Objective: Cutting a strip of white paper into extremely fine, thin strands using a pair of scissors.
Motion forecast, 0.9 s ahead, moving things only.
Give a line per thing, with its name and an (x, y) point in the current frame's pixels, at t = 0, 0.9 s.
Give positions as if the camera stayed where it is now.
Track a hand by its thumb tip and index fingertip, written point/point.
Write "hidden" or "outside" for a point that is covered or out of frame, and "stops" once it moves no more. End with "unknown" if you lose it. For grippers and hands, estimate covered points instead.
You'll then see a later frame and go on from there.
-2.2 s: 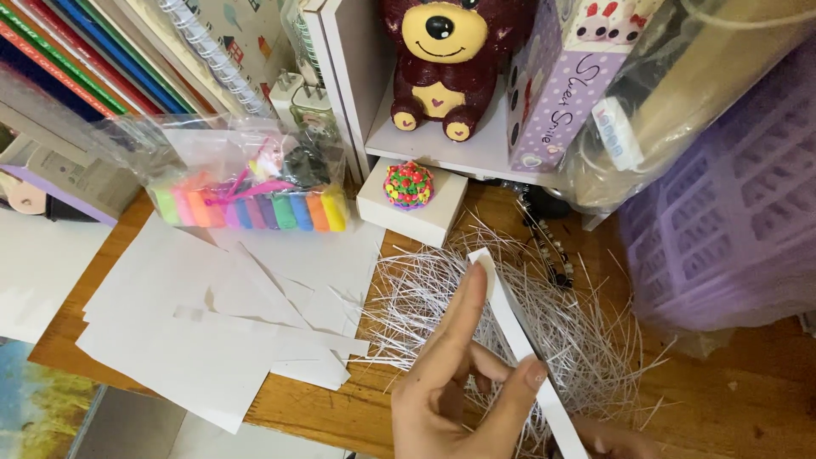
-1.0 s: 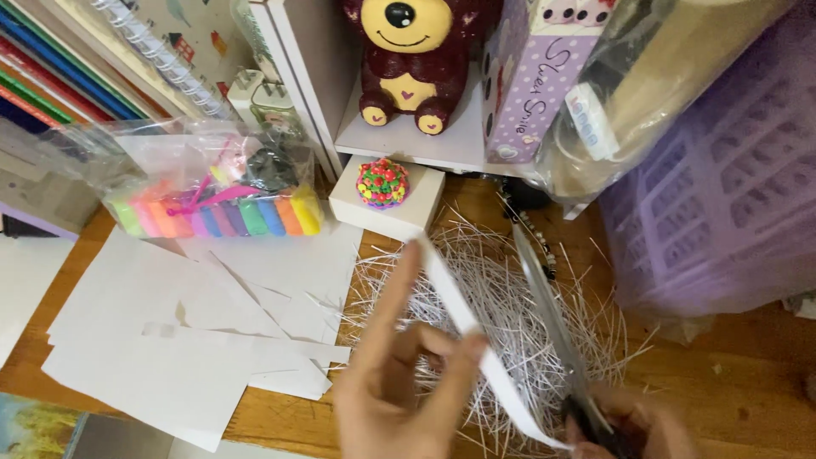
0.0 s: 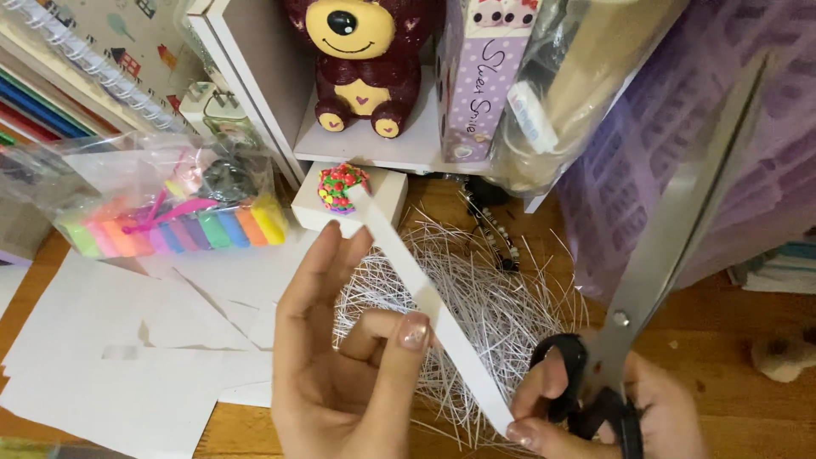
white paper strip: (436, 310) (471, 351)
black-handled scissors: (620, 319) (589, 264)
left hand: (425, 322)/(335, 239) (479, 408)/(464, 403)
right hand: (508, 430)/(549, 394) (489, 388)/(524, 356)

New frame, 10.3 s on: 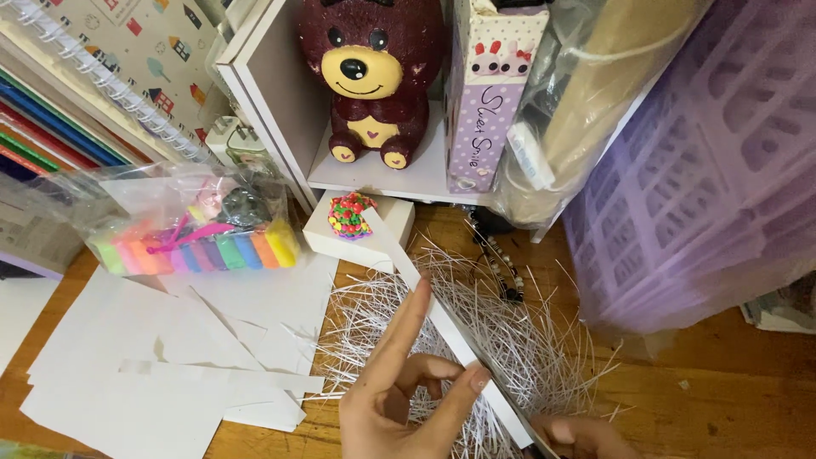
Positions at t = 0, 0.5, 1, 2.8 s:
white paper strip: (446, 329) (450, 330) (467, 345) (483, 343)
black-handled scissors: (510, 402) (516, 410) (521, 418) (527, 422)
left hand: (487, 374)/(420, 281) (493, 376)/(420, 279) (507, 385)/(421, 278) (527, 407)/(435, 282)

